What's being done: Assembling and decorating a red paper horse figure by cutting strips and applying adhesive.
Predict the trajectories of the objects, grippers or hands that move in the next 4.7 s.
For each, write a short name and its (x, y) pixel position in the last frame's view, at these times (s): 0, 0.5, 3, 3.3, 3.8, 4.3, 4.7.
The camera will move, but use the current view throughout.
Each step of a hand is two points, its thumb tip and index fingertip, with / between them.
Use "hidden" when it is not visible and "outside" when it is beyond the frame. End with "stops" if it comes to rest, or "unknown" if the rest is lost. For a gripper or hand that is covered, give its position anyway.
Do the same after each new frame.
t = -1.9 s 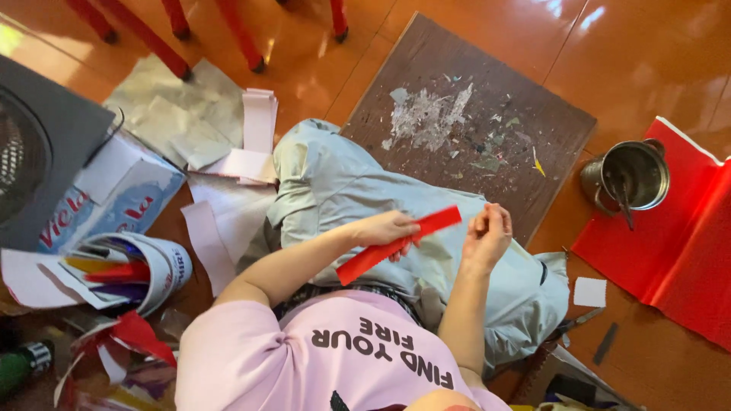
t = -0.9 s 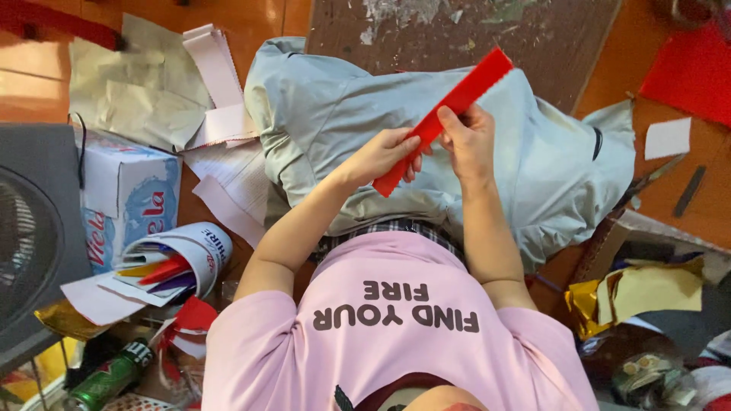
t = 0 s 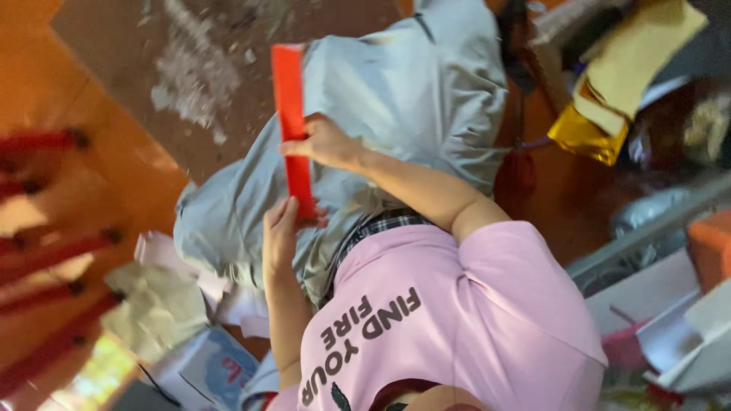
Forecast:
red paper strip: (294, 131) (272, 140) (219, 140) (228, 141) (215, 147) (218, 138) (215, 139)
red-handled scissors: (516, 160) (516, 160) hidden (311, 241) (277, 237) (259, 229) (265, 222)
left hand: (291, 197)/(311, 199) (280, 183)/(294, 181) (195, 129)/(204, 120) (199, 139)/(208, 123) (194, 152)/(197, 126) (206, 139)/(226, 128) (207, 139)/(228, 128)
right hand: (281, 146)/(287, 149) (273, 167)/(285, 169) unknown

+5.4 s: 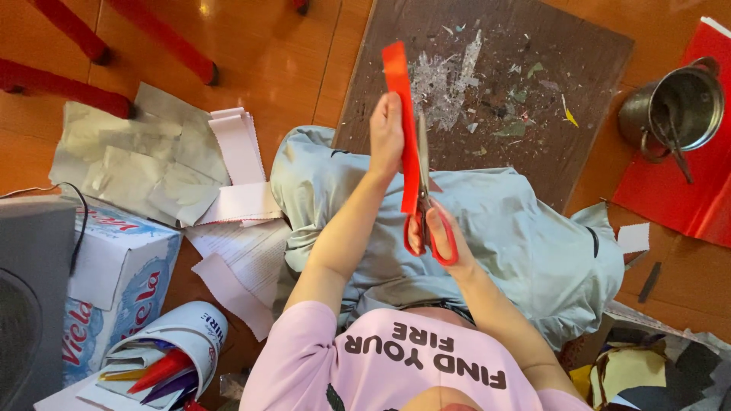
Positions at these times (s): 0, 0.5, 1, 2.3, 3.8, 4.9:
red paper strip: (405, 126) (428, 152) (446, 166) (467, 110) (400, 111) (398, 110)
red-handled scissors: (425, 198) (444, 178) (463, 170) (575, 106) (427, 184) (428, 196)
left hand: (392, 95)/(406, 108) (426, 120)/(435, 127) (449, 143)/(455, 155) (450, 145)/(465, 144) (392, 95)/(409, 83) (389, 95)/(405, 84)
right hand: (434, 209)/(411, 211) (455, 185)/(421, 180) (473, 175)/(437, 173) (521, 119)/(541, 110) (417, 201)/(422, 191) (418, 211)/(422, 206)

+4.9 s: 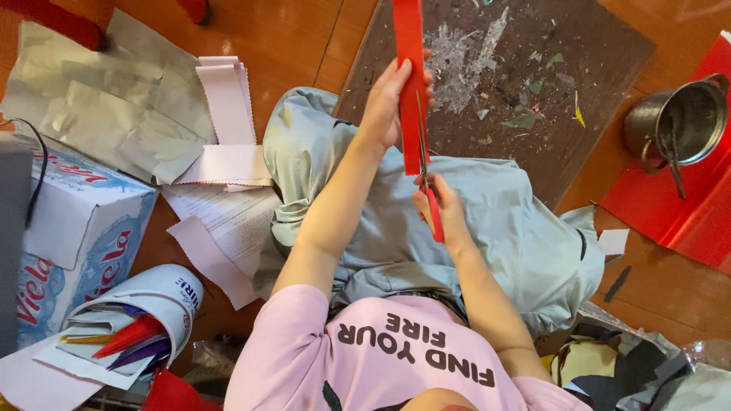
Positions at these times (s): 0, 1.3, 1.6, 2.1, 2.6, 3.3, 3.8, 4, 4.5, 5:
red paper strip: (411, 80) (418, 123) (415, 127) (427, 134) (476, 99) (396, 83) (388, 84) (402, 92) (410, 105) (412, 110)
red-handled scissors: (425, 177) (426, 160) (426, 165) (433, 172) (488, 140) (420, 178) (414, 182) (414, 171) (421, 172) (424, 177)
left hand: (406, 60)/(423, 51) (407, 69)/(431, 66) (407, 70)/(430, 67) (438, 100)/(437, 91) (449, 129)/(455, 129) (392, 66)/(406, 64) (372, 57)/(391, 63) (385, 67)/(404, 75) (394, 65)/(412, 74) (399, 70)/(418, 80)
right hand: (413, 191)/(417, 186) (411, 175)/(411, 169) (411, 177)/(410, 171) (419, 177)/(418, 176) (466, 151)/(461, 148) (408, 194)/(412, 182) (401, 196)/(409, 188) (400, 188)/(406, 180) (404, 186)/(411, 179) (406, 187)/(411, 180)

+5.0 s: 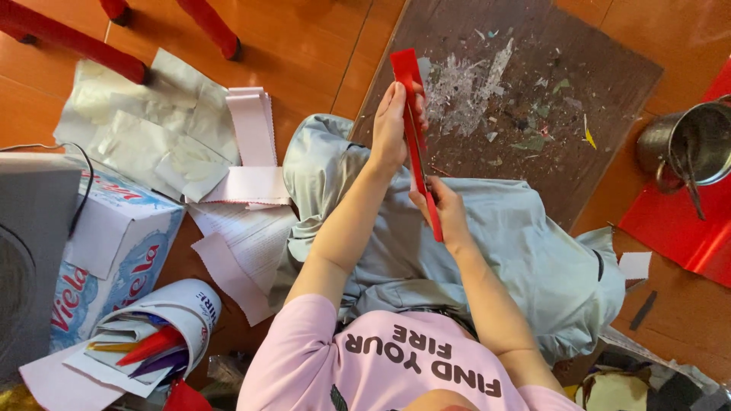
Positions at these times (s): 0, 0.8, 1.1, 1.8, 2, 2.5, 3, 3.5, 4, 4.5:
red paper strip: (412, 120) (448, 141) (447, 144) (446, 158) (410, 184) (390, 239) (443, 202) (278, 79) (124, 139) (124, 139)
red-handled scissors: (427, 183) (435, 179) (435, 184) (441, 172) (439, 182) (510, 173) (577, 138) (518, 167) (555, 177) (471, 202)
stack of pale pink paper strips: (248, 185) (248, 185) (248, 185) (248, 185) (248, 185) (248, 185) (248, 185) (248, 185) (248, 185) (188, 178)
left hand: (398, 84)/(416, 91) (419, 103)/(420, 104) (420, 103)/(421, 103) (434, 112)/(435, 114) (426, 102)/(426, 102) (456, 147)/(456, 144) (439, 143)/(448, 126) (304, 59)/(295, 55) (270, 91)/(262, 83) (210, 170)/(217, 176)
right hand: (410, 193)/(415, 187) (417, 185)/(422, 179) (418, 188)/(421, 180) (424, 171)/(430, 164) (432, 183)/(431, 175) (485, 174)/(497, 165) (537, 134)/(563, 124) (504, 171)/(520, 158) (543, 186)/(562, 171) (419, 185)/(415, 169)

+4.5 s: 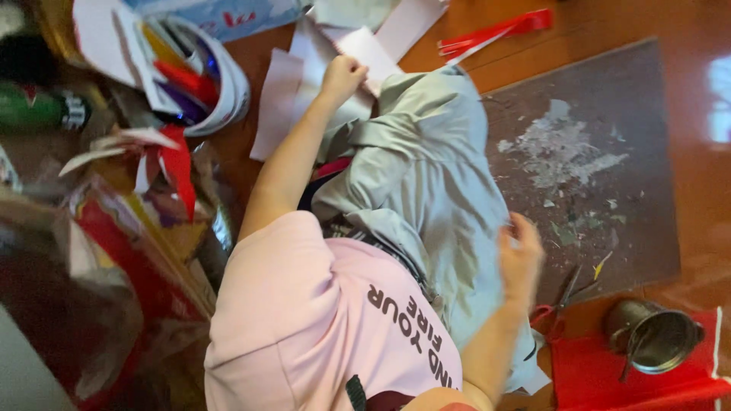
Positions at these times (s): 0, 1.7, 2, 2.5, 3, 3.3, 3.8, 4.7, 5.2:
stack of pale pink paper strips: (365, 55) outside (354, 8) outside (257, 12) outside stops
stack of pale pink paper strips: (409, 23) (409, 23) (409, 23) outside outside outside stops
single pale pink paper strip: (275, 105) (275, 105) (275, 105) (275, 105) (275, 105) (275, 105) (275, 105) (281, 16) (302, 20)
left hand: (366, 69)/(362, 78) (379, 6)/outside (395, 3)/outside outside (366, 20)/outside (365, 71)/(362, 42) (344, 50)/(346, 52) (283, 41)/(277, 31) unknown
right hand: (501, 234)/(511, 220) (375, 196)/(372, 191) (379, 193)/(376, 189) (387, 188)/(384, 185) (384, 184)/(381, 181) (384, 181)/(381, 178) (385, 176)/(382, 172) stops

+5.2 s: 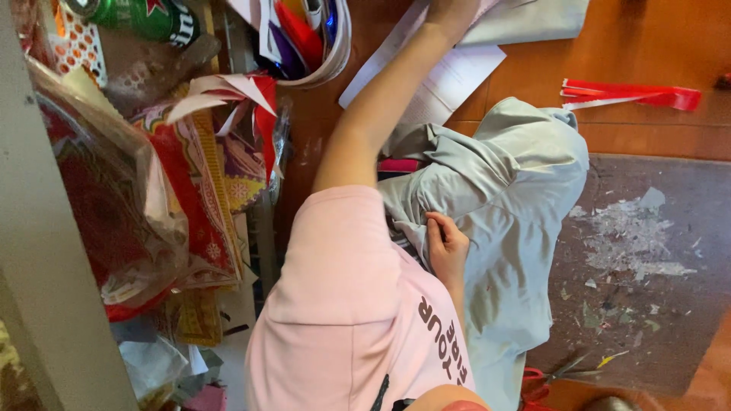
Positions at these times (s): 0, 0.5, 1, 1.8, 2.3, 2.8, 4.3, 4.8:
creased white paper sheet: (266, 32) outside outside outside (723, 107) outside (664, 367) (659, 372)
single pale pink paper strip: (426, 51) (445, 64) stops
right hand: (432, 220)/(431, 215) (430, 212)/(429, 206) (420, 208)/(418, 204) (411, 220)/(410, 213) (410, 220)/(408, 213) (500, 244)/(490, 220) (565, 317)/(567, 310) (568, 317)/(566, 317)

